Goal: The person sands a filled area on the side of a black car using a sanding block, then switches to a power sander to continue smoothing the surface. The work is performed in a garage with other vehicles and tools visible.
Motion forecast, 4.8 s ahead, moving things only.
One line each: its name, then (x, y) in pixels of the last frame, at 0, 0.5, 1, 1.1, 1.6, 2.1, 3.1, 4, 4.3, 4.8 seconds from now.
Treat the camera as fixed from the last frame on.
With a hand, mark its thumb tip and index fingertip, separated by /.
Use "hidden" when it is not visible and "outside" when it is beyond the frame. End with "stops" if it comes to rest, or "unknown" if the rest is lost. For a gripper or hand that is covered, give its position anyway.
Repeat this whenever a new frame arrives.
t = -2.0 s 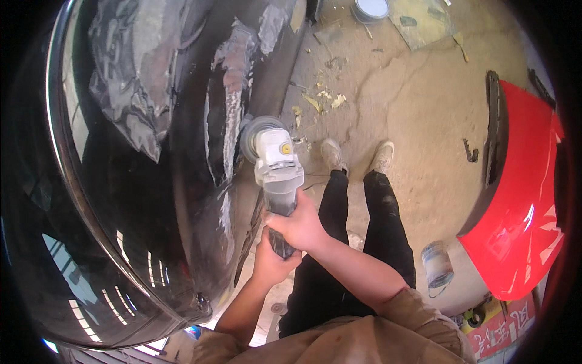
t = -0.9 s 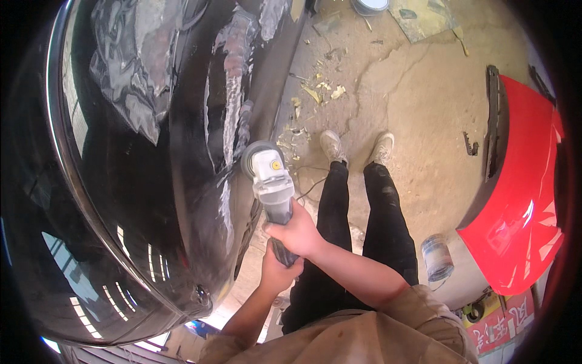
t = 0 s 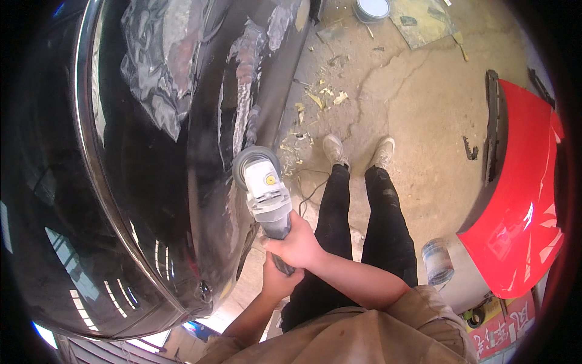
white and grey angle grinder: (270, 205) (268, 207) (273, 195) (269, 193) (268, 194) (269, 185) (273, 150) (281, 132) (275, 161) (278, 169)
left hand: (301, 264)/(284, 242) (301, 266)/(283, 243) (302, 259)/(284, 233) (300, 257)/(282, 233) (301, 259)/(284, 235) (300, 262)/(278, 228) (302, 242)/(281, 209) (307, 228)/(282, 195) (311, 242)/(281, 204) (312, 255)/(287, 226)
right hand: (263, 238)/(273, 210) (264, 239)/(275, 212) (265, 230)/(276, 202) (264, 230)/(274, 203) (263, 228)/(274, 202) (254, 230)/(268, 194) (257, 201)/(272, 162) (259, 181)/(273, 145) (261, 208)/(272, 170) (266, 225)/(278, 190)

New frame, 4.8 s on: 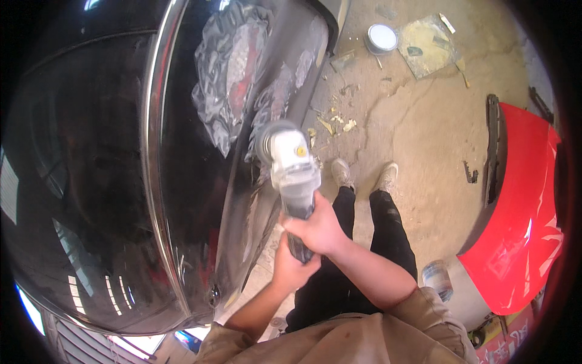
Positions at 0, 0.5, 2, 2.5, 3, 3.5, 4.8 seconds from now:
white and grey angle grinder: (295, 183) (291, 199) (369, 238) (352, 245) (337, 246) (275, 230) (280, 216)
left hand: (319, 258)/(298, 232) (320, 261)/(302, 239) (310, 269)/(298, 250) (258, 226)/(265, 204) (244, 216)/(253, 194) (196, 267)/(196, 256) (197, 272)/(191, 258)
right hand: (283, 227)/(294, 200) (282, 232)/(291, 206) (357, 258)/(355, 252) (338, 262)/(339, 253) (322, 264)/(327, 251) (267, 250)/(274, 230) (265, 239)/(274, 219)

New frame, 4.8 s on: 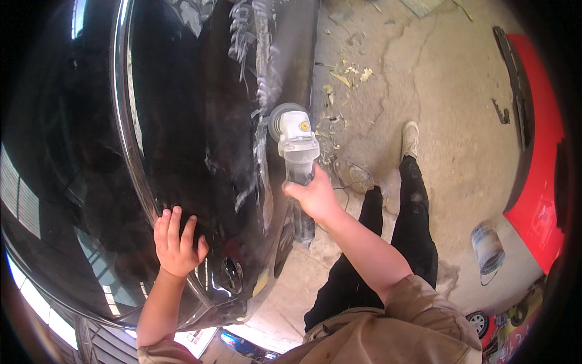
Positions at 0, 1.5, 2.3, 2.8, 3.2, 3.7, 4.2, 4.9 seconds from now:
white and grey angle grinder: (298, 157) (290, 200) (286, 191) (287, 195) (290, 218) (288, 230) (290, 223) (369, 156)
right hand: (283, 187)/(293, 164) (284, 225)/(294, 198) (279, 218)/(289, 191) (282, 221)/(291, 195) (287, 245)/(296, 218) (287, 253)/(295, 227) (287, 250)/(295, 224) (359, 170)/(361, 159)

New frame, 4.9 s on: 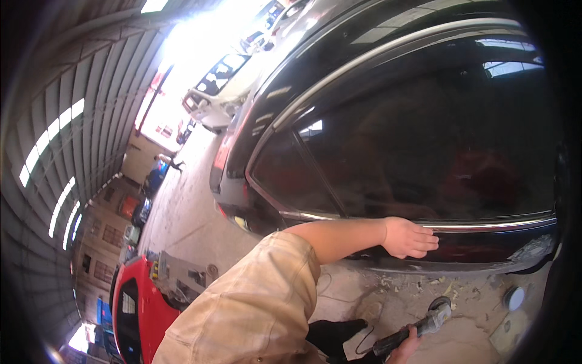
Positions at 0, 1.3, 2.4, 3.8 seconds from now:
white and grey angle grinder: (418, 329) (454, 347) (488, 286) (487, 282)
left hand: (407, 254)/(423, 250) (389, 237)/(406, 239) (464, 309)/(473, 293) (465, 305)/(473, 286)
right hand: (410, 326)/(414, 324) (441, 347)/(445, 345) (487, 288)/(484, 286) (492, 284)/(487, 284)

